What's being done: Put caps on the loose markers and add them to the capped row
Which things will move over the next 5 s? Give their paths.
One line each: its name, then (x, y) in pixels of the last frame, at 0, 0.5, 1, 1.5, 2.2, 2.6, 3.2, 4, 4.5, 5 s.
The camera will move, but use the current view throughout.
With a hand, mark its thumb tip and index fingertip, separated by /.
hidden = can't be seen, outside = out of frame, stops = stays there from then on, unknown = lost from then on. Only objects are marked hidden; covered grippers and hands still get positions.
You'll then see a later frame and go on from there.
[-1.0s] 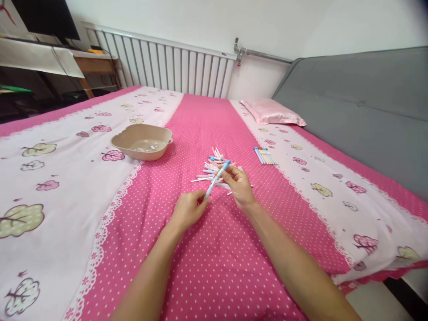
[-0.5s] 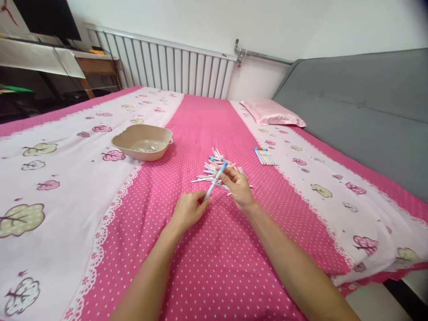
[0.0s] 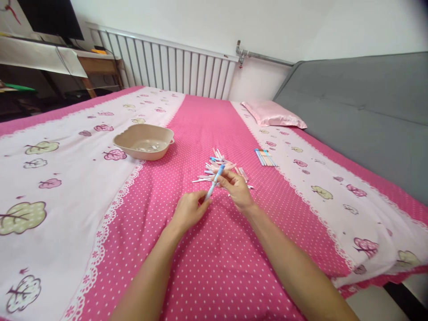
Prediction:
right hand: (217, 177)/(214, 172) (215, 178)/(211, 173) (212, 181)/(209, 177) (212, 183)/(210, 182) (212, 185)/(212, 183) (213, 183)/(209, 177) (212, 186)/(207, 181) (215, 184)/(207, 178) (212, 188)/(208, 183) (214, 185)/(210, 177)

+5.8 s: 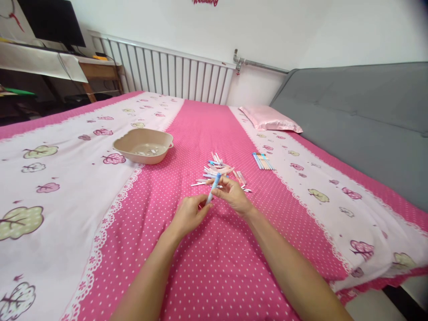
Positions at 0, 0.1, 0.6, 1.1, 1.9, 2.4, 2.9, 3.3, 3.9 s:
light blue marker: (213, 188) (213, 188) (212, 188) (214, 189) (213, 189) (212, 189) (214, 189) (213, 189) (203, 182)
left hand: (211, 204)/(206, 211) (211, 204)/(207, 210) (210, 203)/(207, 210) (211, 204)/(209, 210) (210, 204)/(207, 211) (210, 203)/(207, 209) (209, 203)/(209, 207) (210, 204)/(208, 208) (203, 198)/(200, 202)
right hand: (211, 191)/(210, 186) (211, 191)/(210, 184) (210, 193)/(206, 189) (208, 197)/(208, 187) (210, 193)/(210, 188) (211, 192)/(205, 190) (209, 195)/(207, 191) (208, 195)/(208, 191) (240, 174)/(236, 170)

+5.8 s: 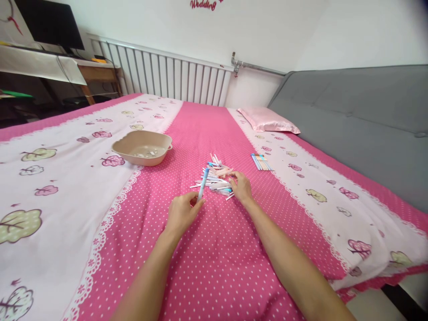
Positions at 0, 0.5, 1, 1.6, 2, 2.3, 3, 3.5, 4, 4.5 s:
light blue marker: (203, 185) (205, 186) (209, 188) (211, 189) (211, 189) (207, 186) (189, 178) stops
small blue marker cap: hidden (224, 174) (223, 172) (221, 175) (219, 175) (211, 170) (184, 159) stops
left hand: (202, 199)/(200, 204) (203, 201)/(199, 206) (203, 203)/(200, 208) (203, 205)/(201, 210) (204, 204)/(201, 211) (206, 202)/(204, 205) (199, 192)/(196, 193) (202, 195)/(196, 197) (199, 191)/(198, 193) (199, 192)/(196, 192)
right hand: (231, 179)/(227, 175) (225, 176)/(226, 172) (227, 174)/(226, 169) (226, 175)/(222, 169) (223, 177)/(219, 170) (222, 178)/(219, 168) (200, 208)/(201, 200) (194, 206)/(198, 199) stops

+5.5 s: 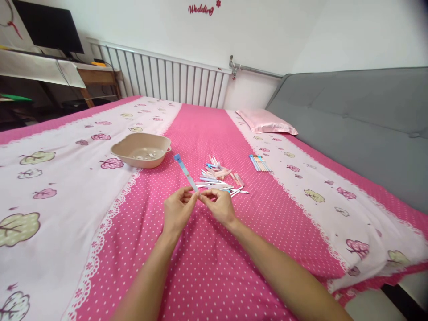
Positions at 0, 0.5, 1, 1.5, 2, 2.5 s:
light blue marker: (189, 177) (223, 157) (249, 160) (254, 165) stops
small blue marker cap: (178, 158) (219, 139) (245, 148) (251, 156) stops
right hand: (198, 195)/(198, 195) (227, 172)/(225, 172) (252, 170)/(251, 171) (256, 173)/(257, 173) (255, 172)/(256, 172) (254, 170)/(256, 170)

